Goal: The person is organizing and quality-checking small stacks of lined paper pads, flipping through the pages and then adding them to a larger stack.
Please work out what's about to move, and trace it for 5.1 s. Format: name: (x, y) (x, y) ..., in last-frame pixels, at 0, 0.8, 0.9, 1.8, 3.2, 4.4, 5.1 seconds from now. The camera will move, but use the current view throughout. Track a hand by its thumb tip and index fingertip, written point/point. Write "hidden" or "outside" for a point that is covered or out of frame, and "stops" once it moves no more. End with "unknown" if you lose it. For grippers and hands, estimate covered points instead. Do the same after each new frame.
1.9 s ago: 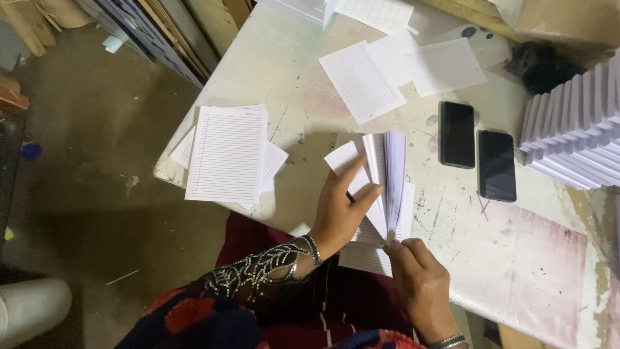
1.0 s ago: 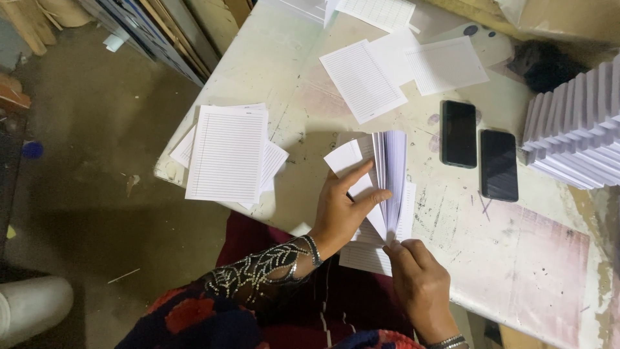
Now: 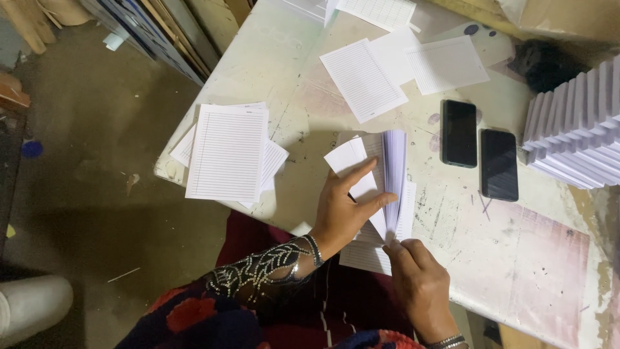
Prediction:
left hand: (394, 198)/(375, 161) (386, 191)/(372, 160) (385, 192)/(372, 160) (392, 195)/(377, 162) (388, 194)/(376, 162) (387, 193)/(378, 165) (370, 192)/(380, 158)
right hand: (390, 249)/(391, 240) (389, 246)/(389, 240) (388, 247)/(389, 241) (390, 249)/(390, 240) (385, 251)/(389, 238) (389, 248)/(389, 237) (378, 258)/(404, 242)

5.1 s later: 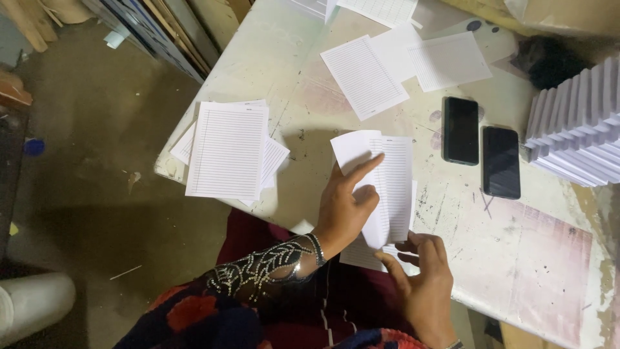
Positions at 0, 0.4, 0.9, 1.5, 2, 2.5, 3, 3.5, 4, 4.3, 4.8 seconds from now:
left hand: (370, 189)/(380, 155) (368, 186)/(378, 163) (392, 195)/(369, 173) (390, 193)/(371, 174) (377, 183)/(367, 178) (380, 184)/(380, 172) (394, 194)/(375, 174) (390, 192)/(374, 173) (385, 187)/(373, 153) stops
right hand: (378, 255)/(405, 239) (395, 240)/(400, 243) (386, 241)/(388, 238) (388, 241)/(390, 243) (392, 239)/(396, 242) (390, 239)/(393, 244) (387, 241)/(389, 240) (389, 241)/(391, 241) (385, 242)/(386, 243) stops

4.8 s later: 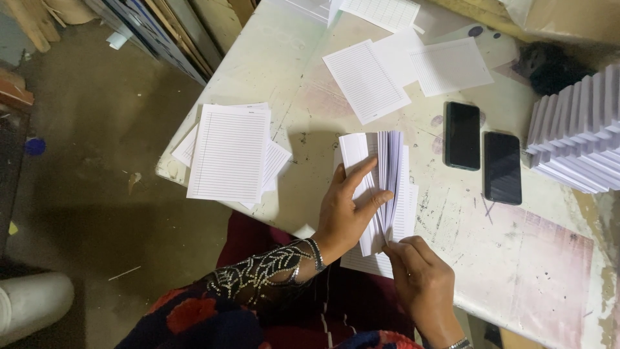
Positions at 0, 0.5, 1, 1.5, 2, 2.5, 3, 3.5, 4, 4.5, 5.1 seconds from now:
left hand: (390, 195)/(375, 159) (377, 185)/(366, 143) (390, 195)/(377, 161) (385, 192)/(375, 163) (375, 188)/(373, 149) (388, 194)/(377, 162) (385, 193)/(376, 163) (381, 189)/(375, 159) (373, 187)/(378, 162) (374, 187)/(377, 161) (398, 205)/(376, 162)
right hand: (385, 248)/(390, 247) (387, 248)/(388, 249) (387, 248)/(388, 248) (386, 248)/(389, 249) (386, 250)/(389, 248) (386, 249)/(389, 249) (385, 248)/(389, 248) (387, 248)/(389, 248) (402, 244)/(408, 252) (407, 242)/(412, 248) (391, 250)/(391, 249)

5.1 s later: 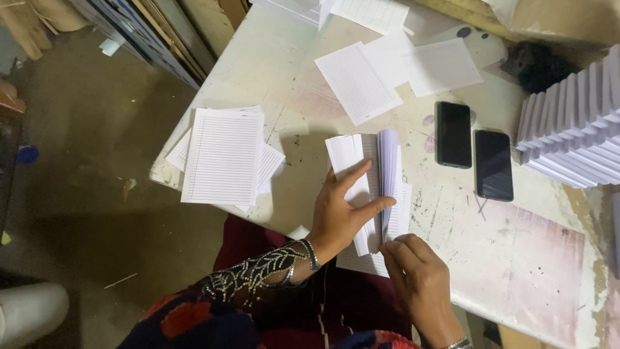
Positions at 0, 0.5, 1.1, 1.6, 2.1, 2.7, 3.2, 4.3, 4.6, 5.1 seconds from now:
left hand: (390, 204)/(368, 162) (387, 201)/(368, 163) (382, 198)/(367, 163) (385, 195)/(373, 163) (383, 198)/(370, 164) (378, 193)/(367, 159) (385, 200)/(372, 163) (381, 197)/(370, 164) (372, 190)/(361, 149) (383, 197)/(372, 163)

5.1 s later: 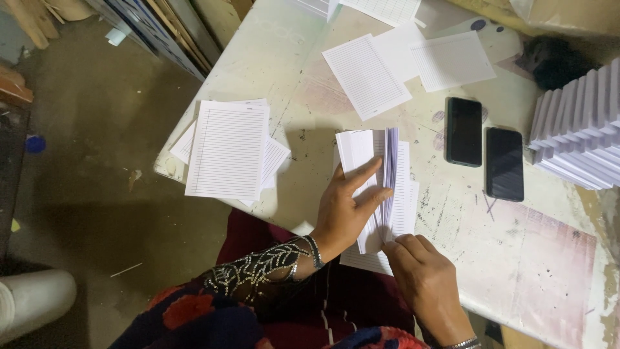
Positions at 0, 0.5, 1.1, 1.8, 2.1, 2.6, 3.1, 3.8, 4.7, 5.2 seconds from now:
small bundle of lined paper: (373, 182) (373, 181) (372, 181) (372, 182) (372, 182) (369, 184) (386, 185) (407, 207) (395, 213) (425, 219)
left hand: (390, 194)/(380, 159) (387, 191)/(378, 159) (380, 187)/(381, 158) (387, 191)/(378, 158) (384, 189)/(378, 158) (376, 193)/(370, 149) (387, 202)/(355, 149) (375, 206)/(366, 201) (371, 200)/(357, 179) (403, 213)/(394, 194)
right hand: (392, 248)/(385, 245) (391, 247)/(386, 246) (393, 249)/(383, 247) (391, 248)/(384, 246) (390, 248)/(383, 245) (385, 250)/(394, 254) (384, 184)/(392, 180) (414, 211)/(417, 194) (441, 252)/(449, 256) (441, 279)/(447, 266)

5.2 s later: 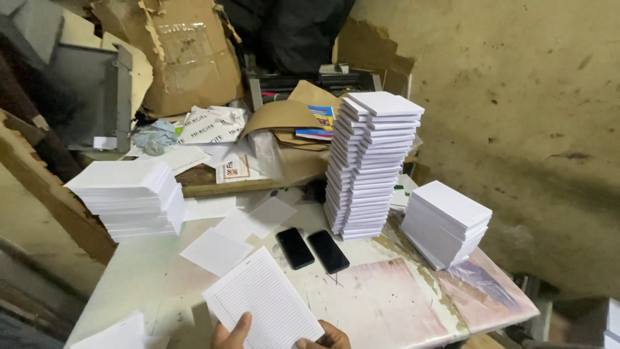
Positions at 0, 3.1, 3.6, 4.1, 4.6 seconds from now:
small bundle of lined paper: (263, 307) (386, 94) (370, 109) (370, 109) hidden
left hand: (246, 313)/(244, 308) (350, 93)/(341, 92) (340, 90)/(330, 101) (275, 281)/(277, 275) outside

